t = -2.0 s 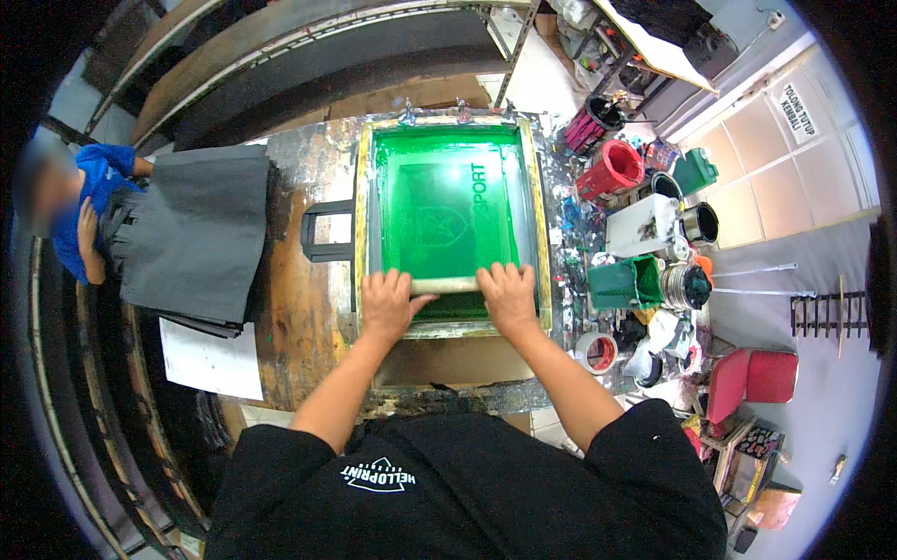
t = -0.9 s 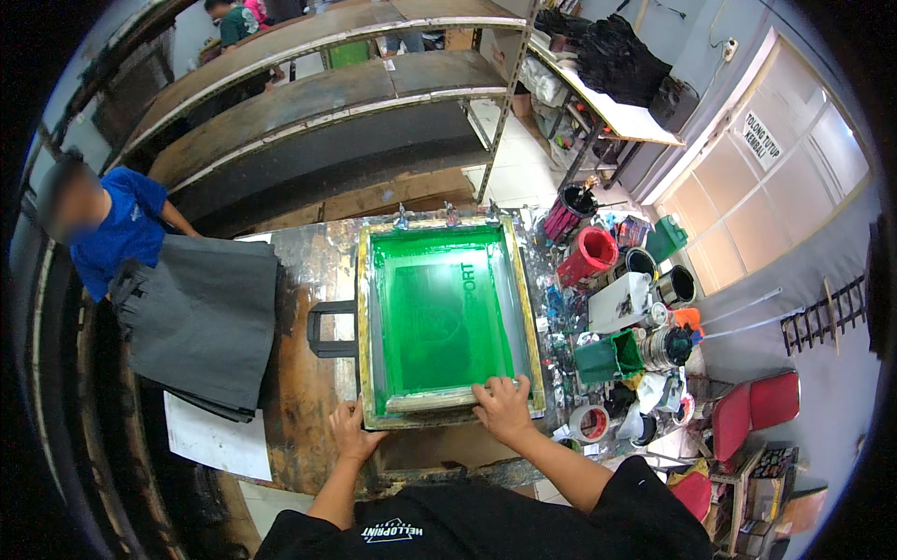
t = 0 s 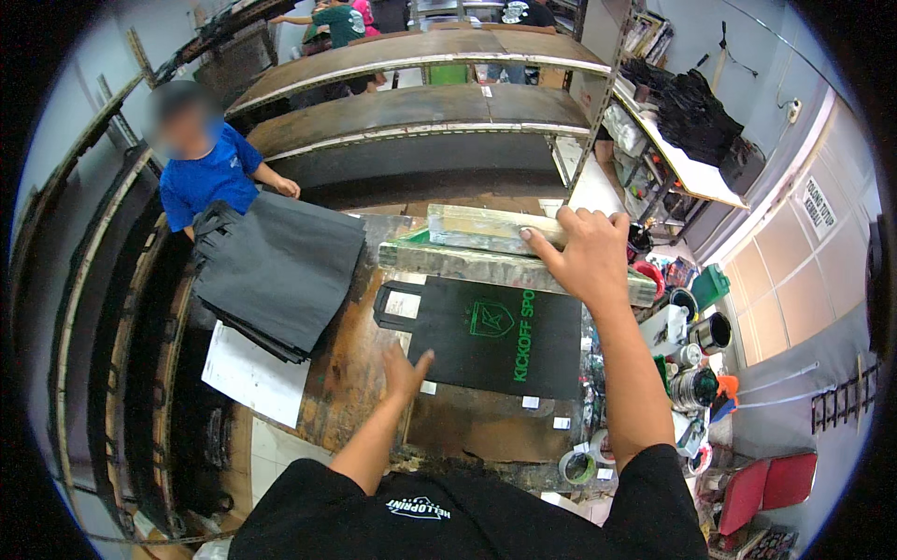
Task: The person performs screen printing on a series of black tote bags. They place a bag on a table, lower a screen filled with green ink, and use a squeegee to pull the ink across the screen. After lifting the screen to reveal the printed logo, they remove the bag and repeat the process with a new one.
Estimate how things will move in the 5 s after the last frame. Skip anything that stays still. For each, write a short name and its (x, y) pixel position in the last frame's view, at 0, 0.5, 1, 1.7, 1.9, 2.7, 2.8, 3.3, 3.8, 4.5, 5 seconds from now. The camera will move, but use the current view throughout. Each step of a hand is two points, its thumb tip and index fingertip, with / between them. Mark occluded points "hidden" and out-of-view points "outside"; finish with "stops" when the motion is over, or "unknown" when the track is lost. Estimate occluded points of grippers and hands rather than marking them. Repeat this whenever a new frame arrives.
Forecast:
black tote bag: (496, 336) (502, 329) (457, 327) (239, 170) (239, 170) (239, 170) (239, 170) (239, 170) (239, 170) hidden hidden
black tote bag: (283, 269) (283, 269) (283, 269) (283, 269) (283, 269) (285, 262) (283, 261) (345, 279) (434, 344) (498, 333) (497, 326)
left hand: (431, 356)/(397, 339) (433, 358)/(422, 355) (354, 272)/(354, 267) (204, 325)/(208, 340) (323, 392)/(321, 398) (325, 327)/(309, 325) (318, 323)/(306, 322) (408, 342)/(408, 338) (477, 430)/(463, 383) (511, 427)/(520, 375) (515, 442)/(514, 389)
right hand: (528, 235)/(563, 226) (535, 222)/(571, 224) (534, 221)/(568, 226) (541, 221)/(575, 223) (533, 220)/(567, 222) stops

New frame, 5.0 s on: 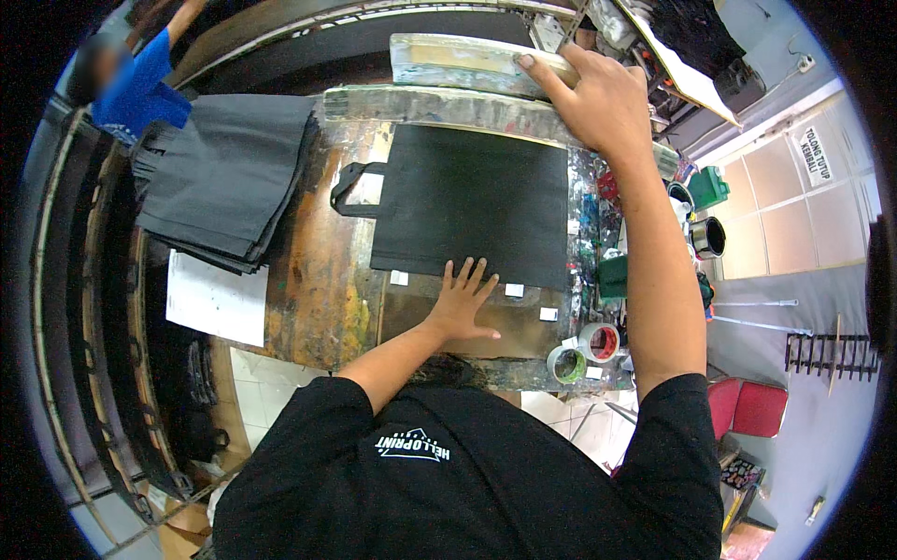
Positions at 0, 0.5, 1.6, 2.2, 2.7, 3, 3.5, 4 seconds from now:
wooden squeegee: (491, 67) (486, 184) (475, 213) (481, 125) (479, 124) (476, 126) (474, 158) (466, 276)
screen printing frame with green ink: (491, 115) (481, 167) (476, 202) (476, 216) (476, 203) stops
black tote bag: (469, 204) (354, 185) stops
left hand: (498, 336)/(494, 275) (308, 214)/(362, 207) (362, 270)/(391, 283) (368, 279)/(398, 298) (428, 160)/(410, 147) (462, 134)/(442, 117) (457, 162)/(434, 151) (443, 284)/(422, 270)
right hand: (525, 68)/(567, 75) (509, 200)/(542, 180) (505, 233)/(507, 202) (506, 141)/(509, 114) (512, 143)/(511, 116) (509, 147)/(505, 121) (508, 170)/(503, 152) (503, 281)/(498, 271)

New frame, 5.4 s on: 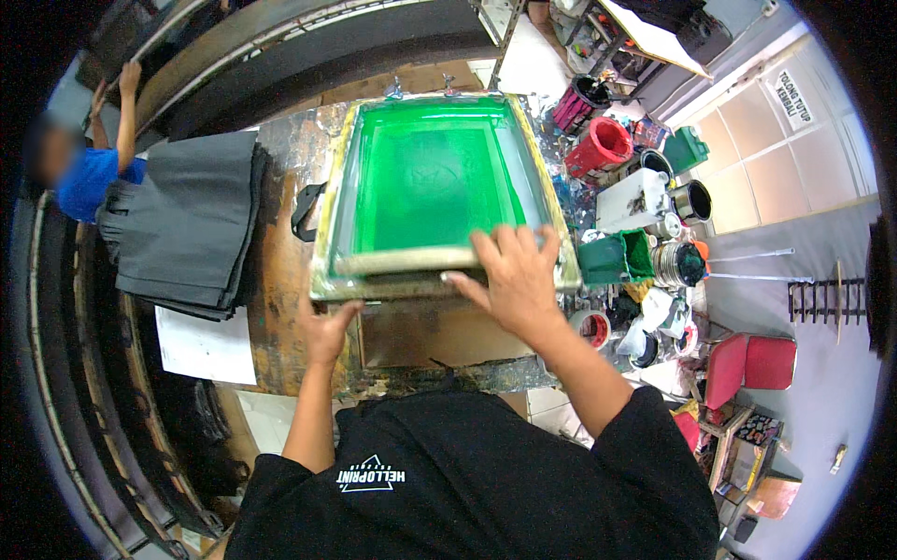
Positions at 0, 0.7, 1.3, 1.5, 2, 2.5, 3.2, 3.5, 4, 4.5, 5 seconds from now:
wooden squeegee: (432, 260) (413, 55) (416, 56) (412, 56) (412, 49) (407, 48) (408, 47) (412, 44) (411, 45) (406, 56) (415, 53)
screen printing frame with green ink: (439, 193) (435, 112) (430, 101) (427, 103) (438, 102) (434, 95) (438, 90) (438, 94) (437, 97) (438, 108) (434, 104)
black tote bag: (308, 211) (440, 211) (447, 207) (385, 217) (186, 248) (48, 217) (48, 217) (48, 217) (48, 217) (48, 217) hidden
black tote bag: (188, 220) (188, 220) (188, 220) (188, 220) (188, 220) (188, 220) (198, 225) (196, 219) (270, 212) (344, 237) (428, 202)
left hand: (359, 299)/(320, 265) (377, 277)/(339, 268) (352, 221)/(343, 223) (254, 197)/(252, 193) (127, 301)/(127, 301) (270, 349)/(275, 356) (235, 274)/(214, 270) (232, 266)/(223, 275) (364, 254)/(363, 250) (430, 294)/(402, 258) (484, 298)/(475, 241)
right hand: (456, 277)/(479, 240) (439, 46)/(500, 45) (433, 40)/(493, 39) (433, 42)/(494, 39) (460, 35)/(516, 35) (456, 35)/(514, 37) (457, 37)/(514, 41) (453, 39)/(512, 46) (449, 36)/(511, 48) (446, 45)/(506, 52) (439, 41)/(497, 37)

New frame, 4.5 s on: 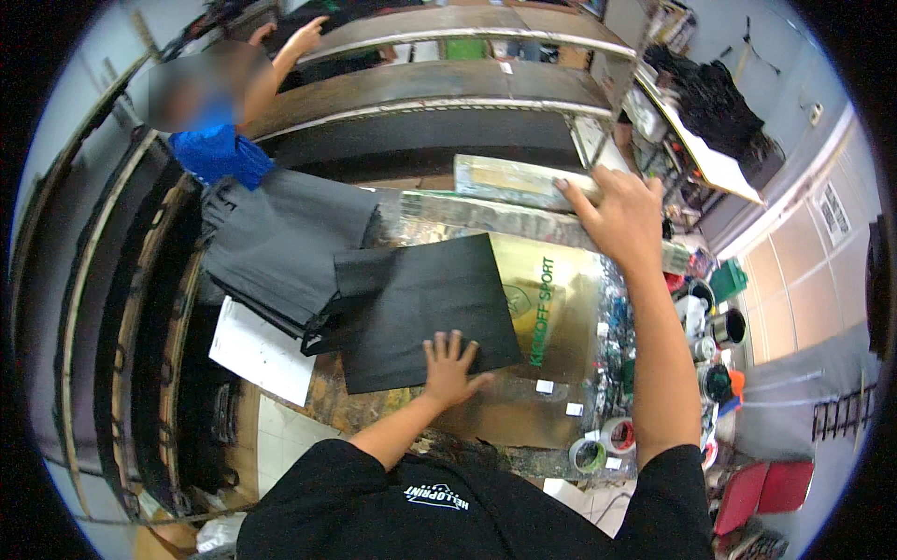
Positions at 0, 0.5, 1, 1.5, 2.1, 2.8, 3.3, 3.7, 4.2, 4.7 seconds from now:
wooden squeegee: (533, 185) (538, 184) (539, 185) (531, 197) (517, 333) (515, 296) (521, 227) (522, 253) (522, 232) (516, 268)
screen printing frame with green ink: (540, 225) (535, 221) (537, 221) (533, 229) (518, 302) (517, 309) (518, 315) (517, 305) stops
black tote bag: (425, 311) (505, 300) (513, 308) (412, 280) stops
left hand: (490, 377)/(473, 342) (534, 392)/(537, 342) (545, 410)/(547, 356) (499, 354)/(486, 309) (403, 353)/(433, 365) (404, 358)/(434, 373) (411, 365)/(437, 388) (463, 316)/(448, 299) (507, 240)/(492, 223) (501, 272)/(482, 260)
right hand: (562, 185)/(600, 196) (559, 181)/(594, 181) (558, 181)/(594, 186) (552, 199)/(590, 201) (547, 354)/(555, 325) (542, 314)/(544, 286) (544, 241)/(546, 216) (554, 273)/(550, 251) (553, 247)/(548, 228) (548, 277)/(543, 264)

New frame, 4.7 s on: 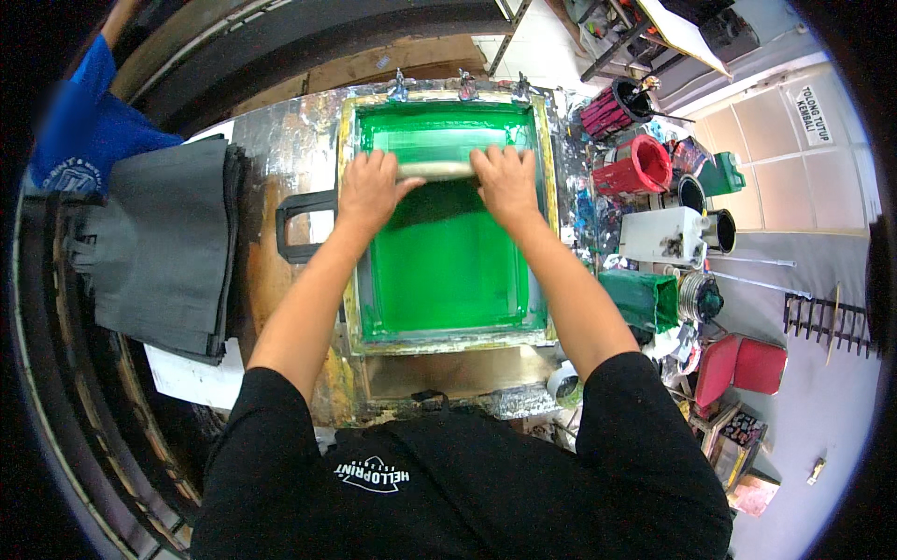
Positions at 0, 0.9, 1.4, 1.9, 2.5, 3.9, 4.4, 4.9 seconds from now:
wooden squeegee: (437, 171) (454, 320) (449, 332) (449, 158) (463, 100) (437, 81) (444, 78) (459, 92)
screen printing frame with green ink: (448, 224) (448, 224) (452, 229) (449, 175) (452, 134) (456, 117) (459, 109) (466, 130)
black tote bag: (304, 225) (304, 225) (304, 225) (304, 225) (456, 234) hidden hidden hidden
black tote bag: (161, 246) (161, 246) (161, 246) (161, 246) (161, 246) (161, 246) (172, 243) (170, 218)
left hand: (417, 181)/(388, 171) (391, 347)/(342, 311) (376, 356)/(335, 318) (335, 249)/(279, 222) (344, 262)/(331, 259) (265, 403)/(271, 405) (234, 315)/(207, 308) (239, 282)/(220, 278)
right hand: (485, 174)/(475, 158) (483, 338)/(481, 316) (486, 350)/(496, 320) (492, 166)/(570, 135) (513, 91)/(584, 78) (526, 88)/(590, 88) (533, 77)/(597, 90) (521, 94)/(583, 97)

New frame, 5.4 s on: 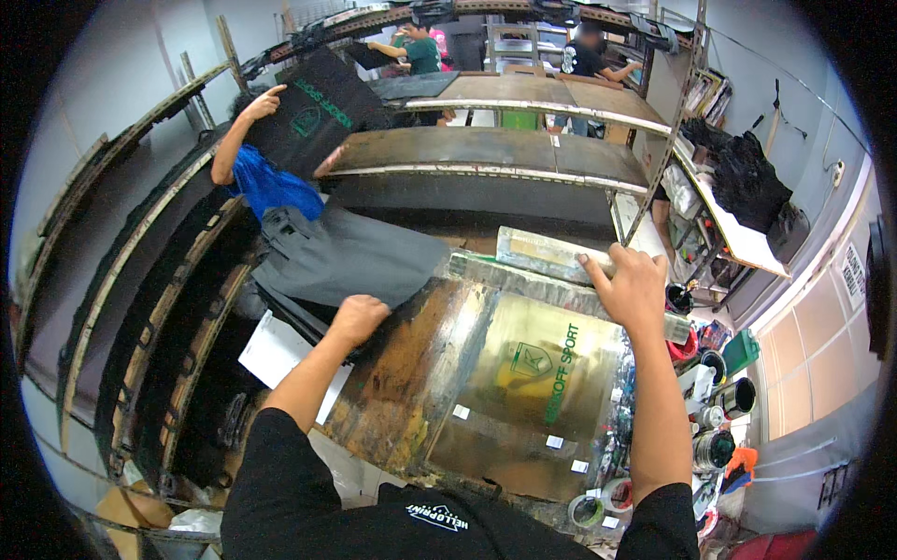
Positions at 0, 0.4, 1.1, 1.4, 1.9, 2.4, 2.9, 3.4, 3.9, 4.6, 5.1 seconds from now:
wooden squeegee: (565, 259) (565, 257) (567, 254) (566, 254) (565, 251) (549, 335) (531, 401) (542, 347) (556, 294) (555, 293) (534, 365)
screen printing frame with green ink: (565, 293) (566, 292) (567, 292) (566, 292) (564, 287) (545, 333) (540, 362) stops
black tote bag: (362, 262) (461, 333) (529, 362) (537, 369) (537, 367) (444, 331) stops
left hand: (383, 316)/(379, 316) (521, 396)/(517, 392) (538, 461)/(546, 411) (549, 471)/(557, 422) (541, 479)/(554, 427) (412, 335)/(463, 338) (437, 398)/(465, 415) (437, 411)/(458, 423) (455, 426)/(455, 467) (544, 295)/(526, 283) (520, 369)/(503, 355)
right hand: (585, 260)/(615, 270) (587, 260)/(617, 270) (583, 252)/(615, 253) (581, 252)/(614, 259) (583, 255)/(617, 261) (563, 351)/(592, 337) (557, 422)/(567, 395) (566, 365)/(571, 341) (578, 312)/(581, 287) (576, 315)/(578, 293) (565, 375)/(562, 363)

